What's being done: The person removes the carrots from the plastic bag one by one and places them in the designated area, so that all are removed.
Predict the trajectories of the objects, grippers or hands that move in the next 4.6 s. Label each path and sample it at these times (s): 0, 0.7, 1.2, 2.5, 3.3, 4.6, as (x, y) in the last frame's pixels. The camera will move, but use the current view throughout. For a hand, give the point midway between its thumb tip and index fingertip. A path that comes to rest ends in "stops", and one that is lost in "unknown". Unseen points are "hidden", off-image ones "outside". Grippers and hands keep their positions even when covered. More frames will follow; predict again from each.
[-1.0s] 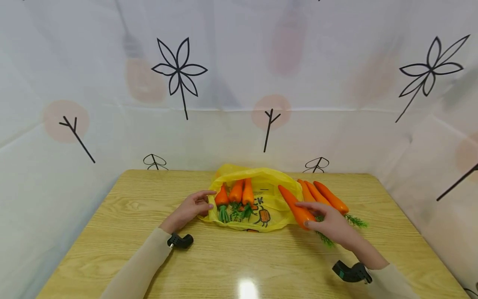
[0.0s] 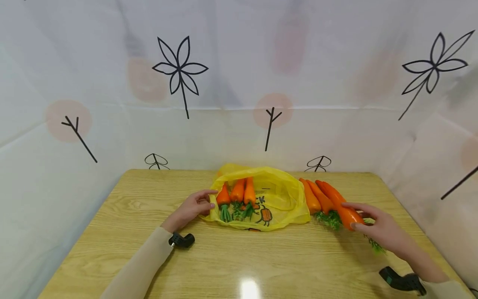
orange carrot with feathery leaves: (343, 207) (360, 199) (355, 199) (343, 199) (348, 200) (348, 200)
right hand: (353, 214) (368, 204) (364, 205) (359, 205) (364, 202) (314, 205)

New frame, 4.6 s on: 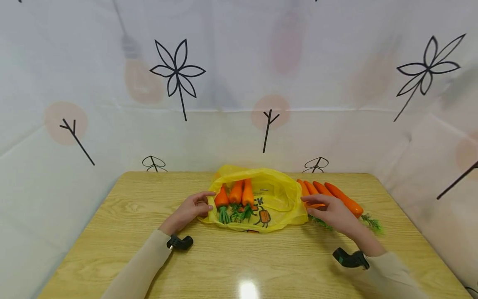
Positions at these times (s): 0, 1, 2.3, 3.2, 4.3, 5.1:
light orange carrot with broad leaves: (247, 193) (247, 193) (247, 193) (250, 194) (253, 194) (257, 195)
right hand: (312, 206) (270, 197) (252, 196) (253, 198) (258, 196) (264, 196)

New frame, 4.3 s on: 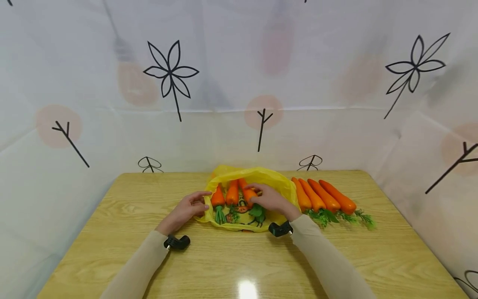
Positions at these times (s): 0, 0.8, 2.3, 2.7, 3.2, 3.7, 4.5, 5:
light orange carrot with broad leaves: (248, 193) (252, 193) (287, 201) (305, 201) (327, 195) (344, 187) (354, 190) (347, 195)
right hand: (253, 195) (258, 194) (298, 209) (317, 207) (340, 199) (357, 190) (367, 194) (365, 199)

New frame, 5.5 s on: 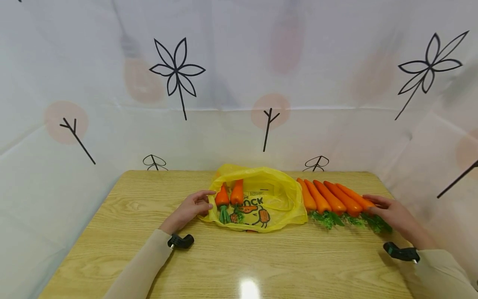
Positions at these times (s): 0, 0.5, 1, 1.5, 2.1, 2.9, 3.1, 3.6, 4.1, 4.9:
right hand: (371, 202) (378, 199) (367, 196) (341, 198) (309, 195) (269, 197) (264, 197) (253, 194) (243, 192) (242, 196)

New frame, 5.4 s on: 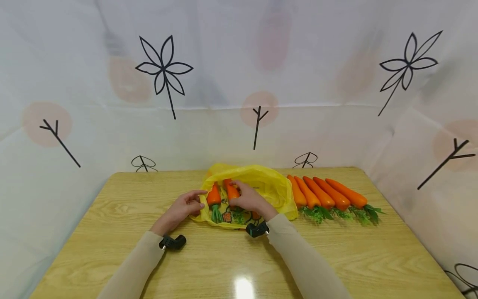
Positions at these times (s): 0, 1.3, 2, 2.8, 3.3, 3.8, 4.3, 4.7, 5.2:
deep orange carrot with feathery leaves: (232, 191) (237, 188) (247, 193) (276, 193) (307, 185) (337, 181) (354, 181) (361, 183) (356, 190)
right hand: (235, 193) (242, 193) (253, 197) (285, 198) (318, 190) (347, 183) (363, 184) (371, 187) (369, 193)

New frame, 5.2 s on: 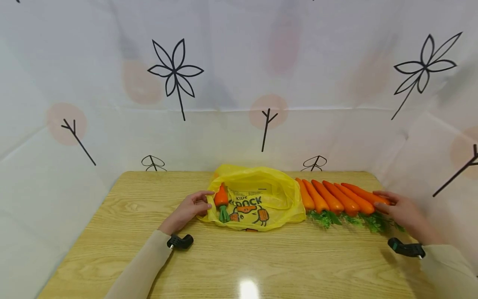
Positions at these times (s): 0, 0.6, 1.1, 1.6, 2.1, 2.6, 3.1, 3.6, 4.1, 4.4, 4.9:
right hand: (381, 198) (379, 200) (380, 196) (365, 193) (339, 198) (309, 202) (286, 198) (262, 197) (240, 197) (230, 197) (225, 196)

